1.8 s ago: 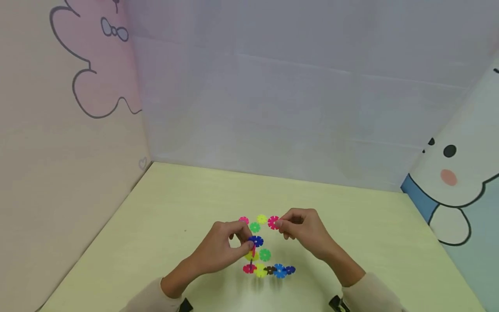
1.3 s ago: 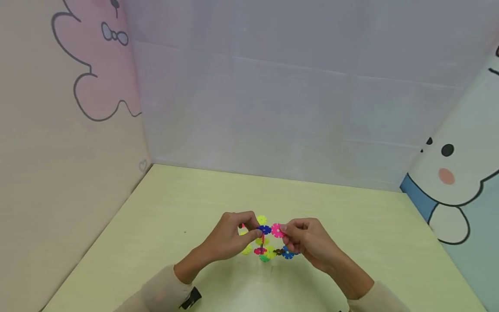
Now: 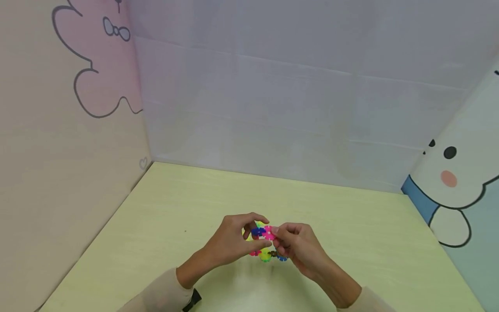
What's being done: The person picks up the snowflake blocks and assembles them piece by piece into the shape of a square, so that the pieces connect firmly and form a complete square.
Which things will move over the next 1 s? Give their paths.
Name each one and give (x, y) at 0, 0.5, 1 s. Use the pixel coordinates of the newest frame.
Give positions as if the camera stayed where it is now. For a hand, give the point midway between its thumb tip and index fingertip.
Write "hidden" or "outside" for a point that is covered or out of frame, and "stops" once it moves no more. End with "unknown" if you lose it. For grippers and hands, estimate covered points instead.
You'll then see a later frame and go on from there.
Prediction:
multicolored snowflake block assembly: (264, 247) (263, 253) (261, 282)
pink snowflake block: (269, 232) (266, 237) (263, 262)
left hand: (268, 235) (265, 240) (263, 267)
right hand: (270, 233) (267, 238) (276, 216)

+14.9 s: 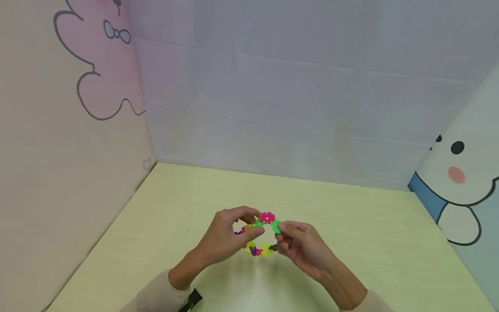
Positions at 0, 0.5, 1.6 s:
left hand: (261, 223) (263, 225) (270, 229)

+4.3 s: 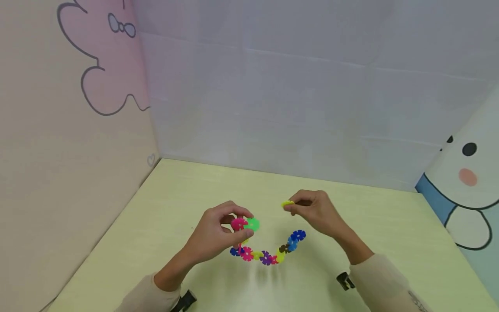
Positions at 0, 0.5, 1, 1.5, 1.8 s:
multicolored snowflake block assembly: (265, 244) (275, 243) (275, 245) (276, 246) (274, 249)
pink snowflake block: (246, 253) (262, 250) (261, 252) (261, 254) (256, 258)
pink snowflake block: (239, 224) (256, 224) (257, 227) (257, 229) (252, 231)
green snowflake block: (253, 225) (271, 224) (271, 229) (271, 231) (265, 232)
yellow snowflake block: (288, 204) (286, 222) (284, 228) (283, 230) (278, 232)
left hand: (252, 226) (269, 226) (271, 232) (270, 234) (265, 235)
right hand: (284, 211) (283, 230) (279, 236) (278, 239) (279, 235)

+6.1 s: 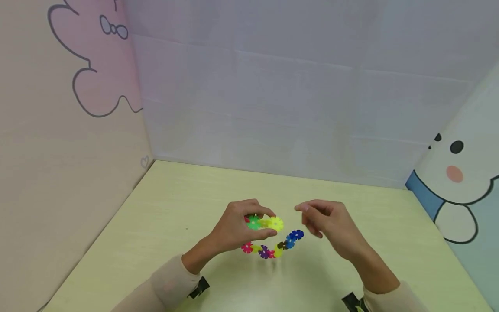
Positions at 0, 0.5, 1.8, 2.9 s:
multicolored snowflake block assembly: (269, 239) (268, 241) (271, 244) (285, 232)
pink snowflake block: (247, 248) (246, 250) (258, 256) (268, 246)
pink snowflake block: (248, 221) (246, 219) (254, 225) (269, 210)
green snowflake block: (254, 223) (253, 223) (261, 229) (281, 213)
yellow snowflake block: (265, 223) (264, 224) (270, 229) (291, 216)
yellow snowflake block: (276, 224) (274, 227) (280, 231) (300, 219)
left hand: (274, 227) (272, 229) (280, 233) (258, 233)
right hand: (295, 214) (293, 236) (292, 233) (312, 221)

